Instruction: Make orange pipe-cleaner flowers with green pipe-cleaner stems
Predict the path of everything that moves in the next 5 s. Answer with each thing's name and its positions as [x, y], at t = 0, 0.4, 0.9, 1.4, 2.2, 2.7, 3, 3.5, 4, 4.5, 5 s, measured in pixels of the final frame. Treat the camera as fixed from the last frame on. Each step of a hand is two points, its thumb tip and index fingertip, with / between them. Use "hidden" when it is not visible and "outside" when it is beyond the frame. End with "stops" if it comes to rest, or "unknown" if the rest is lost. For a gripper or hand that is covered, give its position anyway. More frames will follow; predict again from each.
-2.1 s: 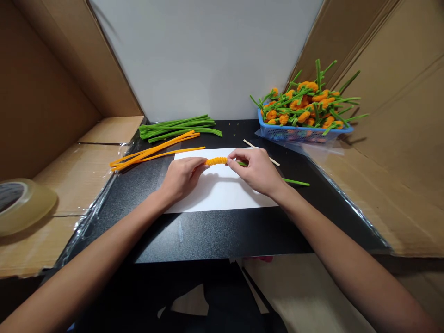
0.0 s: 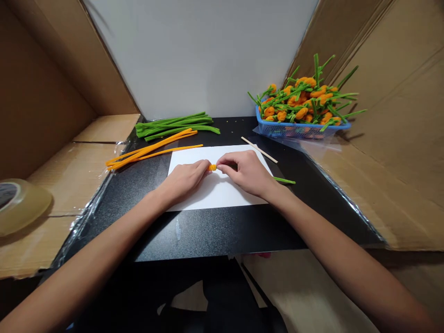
orange pipe-cleaner coil on a green stem: [213, 167] [213, 168] [212, 168] [211, 167] [214, 157] [195, 149] [199, 177] [191, 217] [211, 158] [219, 182] [210, 163]
left hand: [209, 173]/[205, 175] [209, 173]/[205, 175] [207, 171]/[203, 174] [205, 171]/[201, 173] [194, 154]/[190, 153] [159, 128]/[164, 138] [175, 134]/[178, 144] [208, 149]/[208, 160] [200, 172]/[203, 152] [219, 194]/[225, 191] [211, 169]/[214, 159]
right hand: [219, 166]/[214, 171] [220, 165]/[216, 170] [220, 170]/[214, 174] [217, 168]/[211, 171] [233, 160]/[231, 167] [241, 141]/[243, 139] [223, 150]/[224, 151] [214, 156]/[216, 157] [253, 139]/[258, 140] [238, 146]/[244, 144] [221, 155]/[221, 156]

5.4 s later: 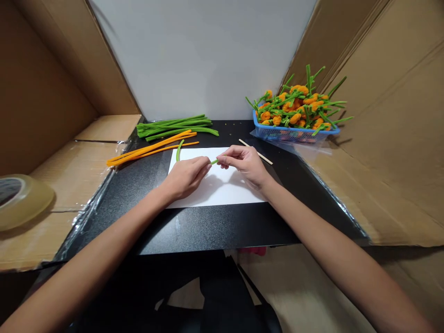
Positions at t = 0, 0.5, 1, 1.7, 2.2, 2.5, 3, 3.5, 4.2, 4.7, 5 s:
orange pipe-cleaner coil on a green stem: [210, 164] [196, 160] [207, 175] [184, 158] [182, 155] [182, 153] [181, 153] [177, 151] [206, 155] [208, 159] [211, 162]
left hand: [209, 167]/[208, 174] [201, 166]/[200, 169] [210, 156]/[203, 153] [206, 155]/[195, 149] [199, 154]/[190, 149] [197, 153]/[188, 147] [192, 153]/[186, 149] [188, 151]/[182, 149] [212, 163]/[212, 163] [212, 164]/[210, 166] [213, 168]/[211, 170]
right hand: [217, 158]/[218, 160] [226, 140]/[210, 162] [234, 139]/[232, 140] [231, 141]/[230, 143] [229, 142]/[229, 145] [230, 142]/[228, 145] [229, 142]/[229, 145] [230, 141]/[230, 144] [225, 151]/[221, 152] [226, 155]/[218, 157] [221, 160]/[215, 161]

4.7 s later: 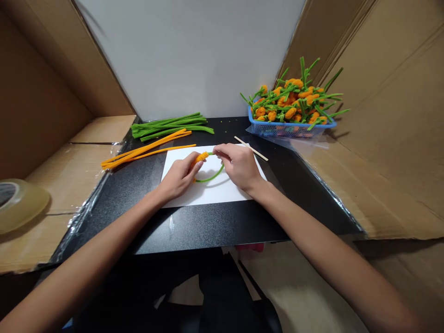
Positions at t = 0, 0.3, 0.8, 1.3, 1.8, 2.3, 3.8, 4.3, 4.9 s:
orange pipe-cleaner coil on a green stem: [201, 157] [204, 161] [203, 157] [199, 153] [195, 153] [192, 157] [197, 160] [195, 160] [193, 161]
left hand: [205, 163]/[204, 165] [206, 167]/[205, 169] [203, 163]/[202, 161] [200, 158]/[200, 151] [197, 157]/[201, 150] [198, 158]/[197, 154] [204, 163]/[204, 155] [200, 162]/[202, 157] [198, 160]/[196, 158]
right hand: [219, 153]/[211, 155] [214, 158]/[208, 159] [213, 154]/[212, 156] [214, 152]/[214, 152] [221, 149]/[217, 152] [213, 157]/[206, 158] [214, 153]/[212, 157] [220, 150]/[218, 152] [210, 156]/[210, 157]

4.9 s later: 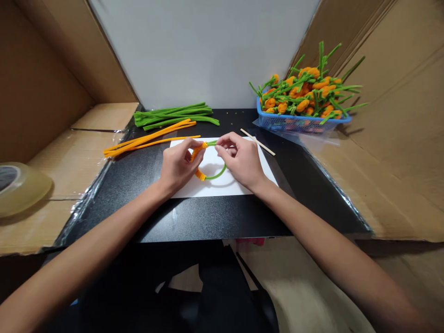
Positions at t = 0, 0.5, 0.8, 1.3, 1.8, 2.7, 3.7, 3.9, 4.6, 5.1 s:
left hand: [203, 151]/[201, 149] [204, 151]/[204, 149] [207, 154]/[206, 153] [208, 154]/[206, 150] [207, 154]/[204, 152] [211, 158]/[210, 149] [212, 159]/[212, 155] [212, 158]/[212, 154] [210, 156]/[206, 151] [210, 156]/[209, 152]

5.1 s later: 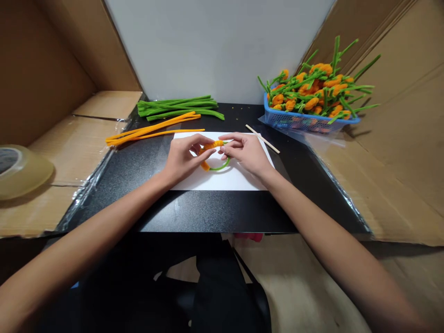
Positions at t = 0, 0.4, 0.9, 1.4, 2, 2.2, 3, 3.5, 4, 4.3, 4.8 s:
orange pipe-cleaner coil on a green stem: [210, 146] [210, 147] [211, 143] [209, 144] [222, 140] [224, 138] [215, 148] [216, 144] [210, 123] [227, 137] [222, 137]
left hand: [215, 150]/[214, 145] [214, 151]/[219, 143] [216, 148]/[212, 142] [209, 140]/[202, 146] [179, 128]/[176, 132] [184, 125]/[183, 132] [211, 154]/[199, 163] [199, 148]/[193, 158] [199, 135]/[201, 129] [209, 150]/[223, 145] [213, 147]/[213, 148]
right hand: [220, 148]/[219, 141] [225, 145]/[222, 147] [223, 141]/[222, 143] [227, 141]/[223, 146] [241, 138]/[239, 142] [239, 141]/[237, 145] [226, 142]/[224, 155] [240, 138]/[241, 150] [223, 134]/[222, 145] [225, 127]/[220, 143] [220, 138]/[219, 141]

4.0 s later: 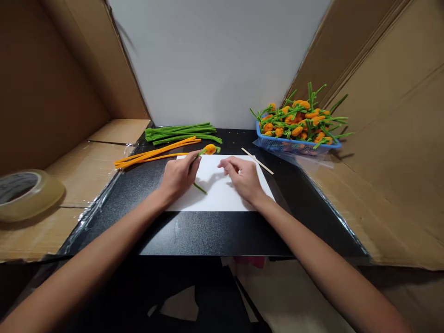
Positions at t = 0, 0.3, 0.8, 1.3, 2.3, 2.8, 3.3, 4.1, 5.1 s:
orange pipe-cleaner coil on a green stem: [210, 149] [224, 162] [219, 162] [217, 169] stops
left hand: [199, 159]/[202, 154] [208, 173]/[221, 168] [212, 171]/[212, 171] [213, 171]/[210, 175] [209, 167]/[209, 166] [215, 172]/[213, 168] [213, 173]/[213, 170] [215, 174]/[216, 169] [214, 174]/[213, 173]
right hand: [221, 160]/[220, 169] [222, 155]/[218, 167] [218, 163]/[217, 165] [217, 174]/[211, 177] [216, 172]/[213, 166] [218, 172]/[215, 165] [217, 177]/[212, 168] [218, 175]/[215, 168] [214, 174]/[213, 168]

